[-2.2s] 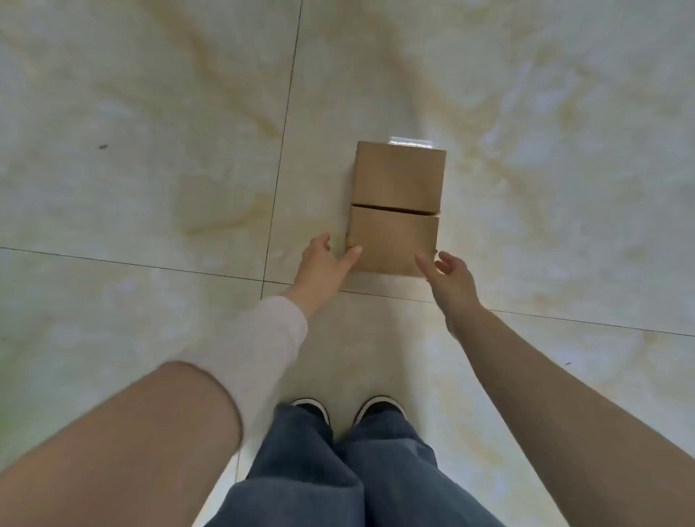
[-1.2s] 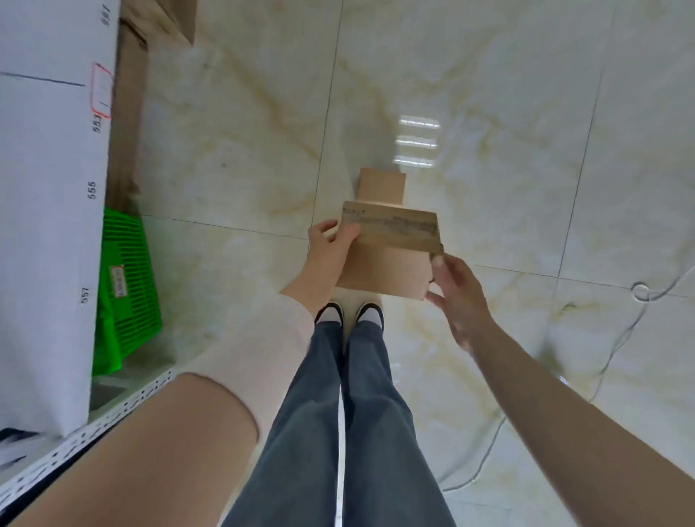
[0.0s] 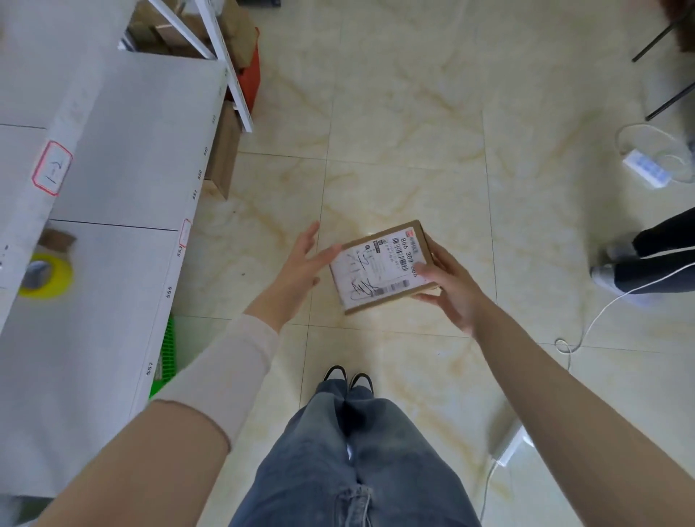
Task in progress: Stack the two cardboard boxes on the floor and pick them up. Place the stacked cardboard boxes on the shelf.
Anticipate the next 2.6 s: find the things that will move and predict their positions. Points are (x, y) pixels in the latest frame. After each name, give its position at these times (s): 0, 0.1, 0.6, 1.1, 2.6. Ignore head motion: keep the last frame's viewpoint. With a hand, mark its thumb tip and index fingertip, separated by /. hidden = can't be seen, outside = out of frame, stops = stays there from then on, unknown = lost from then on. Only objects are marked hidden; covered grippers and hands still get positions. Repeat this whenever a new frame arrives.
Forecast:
small cardboard box with shipping label marked 济南: (381, 266) (387, 277) (393, 238) (406, 248) (576, 142)
left hand: (345, 247)/(324, 221) (353, 249)/(347, 218) (380, 248)/(366, 228) (381, 251)/(372, 232) (564, 125)/(552, 126)
right hand: (409, 270)/(410, 238) (418, 267)/(403, 239) (425, 244)/(433, 227) (430, 256)/(424, 242) (619, 132)/(577, 145)

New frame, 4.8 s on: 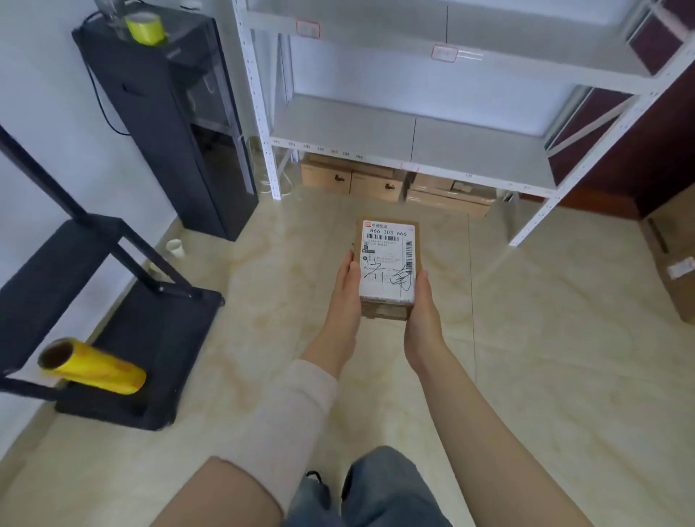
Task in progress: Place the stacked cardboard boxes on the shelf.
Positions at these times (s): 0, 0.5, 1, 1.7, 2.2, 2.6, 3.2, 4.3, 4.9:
small cardboard box with shipping label marked 济南: (388, 267) (377, 99) (329, 28) outside outside outside outside outside outside
left hand: (357, 261)/(356, 248) (358, 89)/(368, 83) (312, 9)/(315, 23) outside outside outside (309, 8)/outside (316, 3)/outside outside
right hand: (415, 270)/(397, 265) (398, 100)/(384, 103) (346, 28)/(342, 32) outside outside outside (317, 11)/(330, 4) (325, 3)/outside (324, 1)/outside

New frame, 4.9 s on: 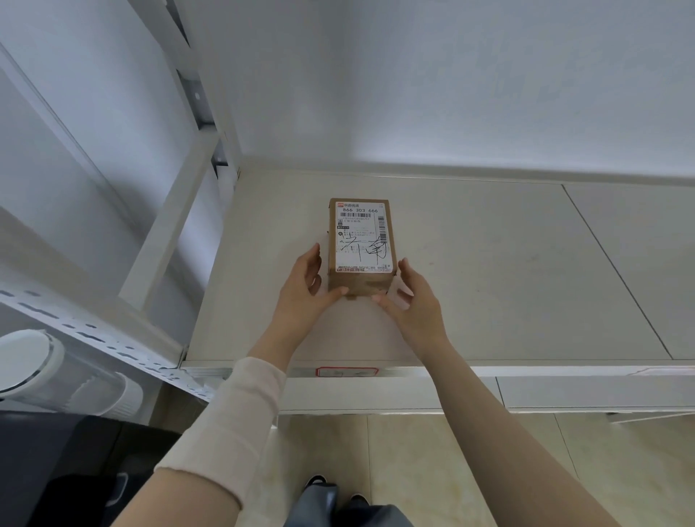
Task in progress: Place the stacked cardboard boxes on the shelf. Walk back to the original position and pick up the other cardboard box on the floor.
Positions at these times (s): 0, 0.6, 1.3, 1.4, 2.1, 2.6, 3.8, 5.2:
left hand: (344, 291)/(317, 248) (287, 420)/(262, 398) unknown
right hand: (373, 293)/(404, 259) (330, 413)/(334, 378) unknown

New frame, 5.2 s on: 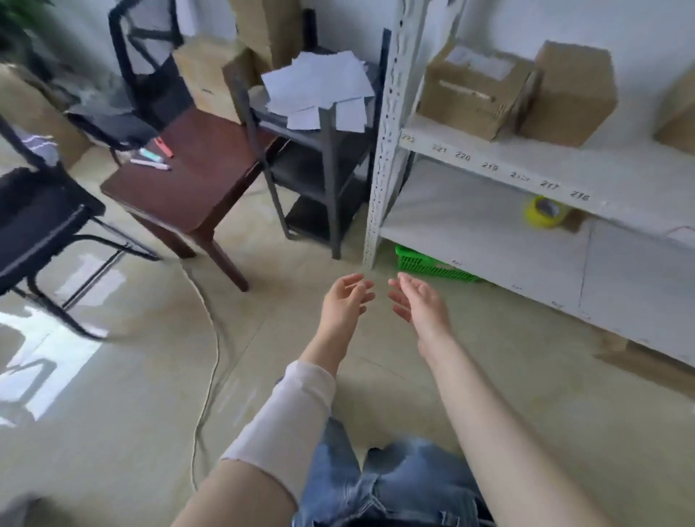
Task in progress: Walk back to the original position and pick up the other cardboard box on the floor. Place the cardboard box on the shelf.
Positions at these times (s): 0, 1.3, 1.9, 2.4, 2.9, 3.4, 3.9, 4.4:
small cardboard box with shipping label marked 青岛: (478, 481) (478, 481) (478, 481) (477, 479) (493, 484) outside outside outside
left hand: (362, 284)/(364, 276) (627, 513)/(627, 521) (500, 464)/(498, 453) (489, 467)/(488, 459) (512, 469)/(506, 462) outside outside outside
right hand: (400, 276)/(397, 271) outside (493, 502)/(483, 506) (487, 497)/(481, 501) (501, 509)/(493, 509) outside outside outside

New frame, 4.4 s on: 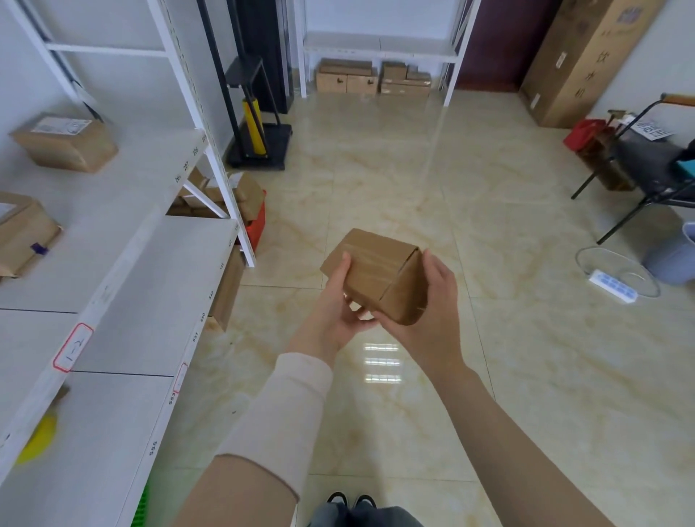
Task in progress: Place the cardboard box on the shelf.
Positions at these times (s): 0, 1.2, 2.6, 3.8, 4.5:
small cardboard box with shipping label marked 青岛: (378, 276) (379, 293) (383, 285) (404, 273) (398, 249)
left hand: (353, 253)/(365, 265) (357, 288)/(327, 266) (355, 283)/(349, 263) (376, 271)/(369, 249) (381, 242)/(373, 238)
right hand: (369, 310)/(424, 245) (398, 313)/(422, 294) (414, 291)/(407, 274) (441, 285)/(431, 264) (422, 256)/(417, 249)

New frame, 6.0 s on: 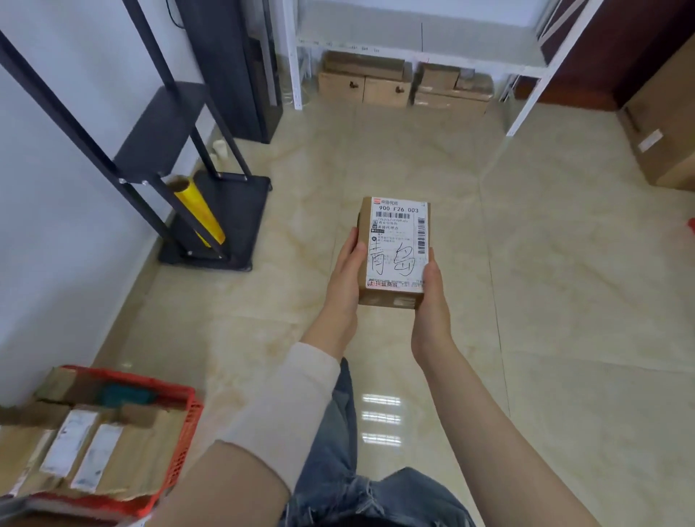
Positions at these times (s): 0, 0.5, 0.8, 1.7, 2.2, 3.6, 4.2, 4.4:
small cardboard box with shipping label marked 青岛: (393, 251) (375, 52) outside outside outside outside outside outside
left hand: (366, 241)/(359, 224) (354, 39)/(349, 39) outside outside outside outside outside outside
right hand: (427, 262)/(422, 247) (398, 47)/(397, 55) outside/(397, 4) outside outside outside outside outside

